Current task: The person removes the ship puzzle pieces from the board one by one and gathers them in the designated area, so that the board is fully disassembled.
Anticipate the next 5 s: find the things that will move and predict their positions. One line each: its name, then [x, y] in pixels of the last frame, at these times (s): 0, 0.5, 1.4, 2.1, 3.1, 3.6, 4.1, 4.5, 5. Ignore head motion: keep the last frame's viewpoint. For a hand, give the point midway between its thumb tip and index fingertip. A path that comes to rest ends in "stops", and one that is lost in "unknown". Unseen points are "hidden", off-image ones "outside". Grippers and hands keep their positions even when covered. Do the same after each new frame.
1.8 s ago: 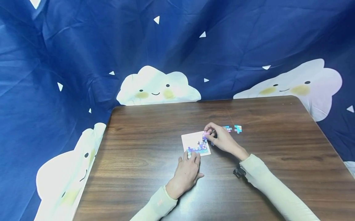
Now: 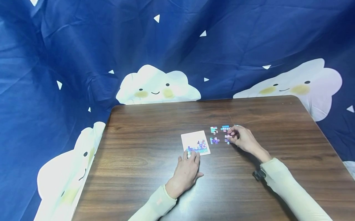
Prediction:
purple and white edge puzzle piece: [202, 143] [202, 143] [202, 143] [201, 143] [201, 142] [202, 143] [205, 139] [212, 133] [226, 131]
right hand: [232, 136] [228, 133] [206, 139] [202, 142] [204, 143] [204, 145] [206, 140] [214, 134] [228, 129]

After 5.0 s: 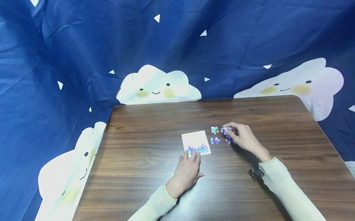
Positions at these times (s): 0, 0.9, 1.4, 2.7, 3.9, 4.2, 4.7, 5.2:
white square puzzle board: [196, 143] [194, 139] [193, 136] stops
purple and white edge puzzle piece: [226, 131] [239, 136] stops
blue and purple corner puzzle piece: [190, 150] [190, 150] [190, 150] [190, 150] [190, 150] [187, 143] [188, 142] [189, 140]
left hand: [206, 163] [204, 159] [203, 156] [198, 157] stops
right hand: [228, 129] [243, 136] [244, 138] [213, 133] [196, 138] [194, 140] stops

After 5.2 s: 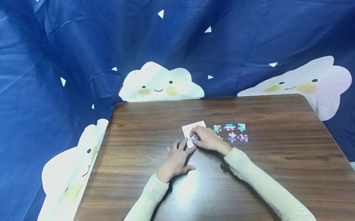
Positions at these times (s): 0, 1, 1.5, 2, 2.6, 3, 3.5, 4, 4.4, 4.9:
blue and purple corner puzzle piece: [194, 139] [193, 141] [206, 141] [217, 148] [219, 151] stops
right hand: [196, 139] [198, 139] [209, 138] [221, 144] [224, 147] [223, 147] [221, 145] [211, 138] [205, 136] [202, 137]

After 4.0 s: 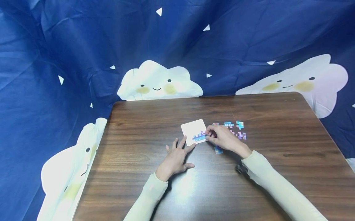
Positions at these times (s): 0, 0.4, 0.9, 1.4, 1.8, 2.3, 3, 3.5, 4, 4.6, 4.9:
blue edge puzzle piece with side tabs: [197, 138] [197, 138] [197, 138] [196, 138] [197, 138] [197, 138] [197, 137] [200, 136] [209, 136] [226, 138] [228, 140]
right hand: [210, 136] [204, 134] [201, 135] [201, 136] [201, 137] [201, 137] [204, 138] [207, 137] [216, 138] [234, 140] [234, 141]

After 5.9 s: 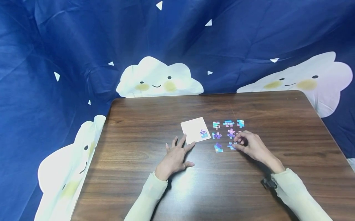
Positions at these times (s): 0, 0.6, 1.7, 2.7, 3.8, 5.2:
blue corner puzzle piece with pink ring: [204, 133] [204, 133] [204, 133] [204, 133] [205, 133] [227, 135]
right hand: [238, 144] [233, 138] [207, 133] [206, 135] [207, 134] [230, 133]

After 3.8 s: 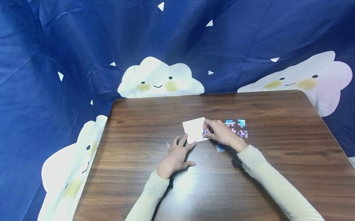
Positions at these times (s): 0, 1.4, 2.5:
blue corner puzzle piece with pink ring: [206, 132] [228, 134] [246, 143]
right hand: [208, 134] [231, 132] [249, 140]

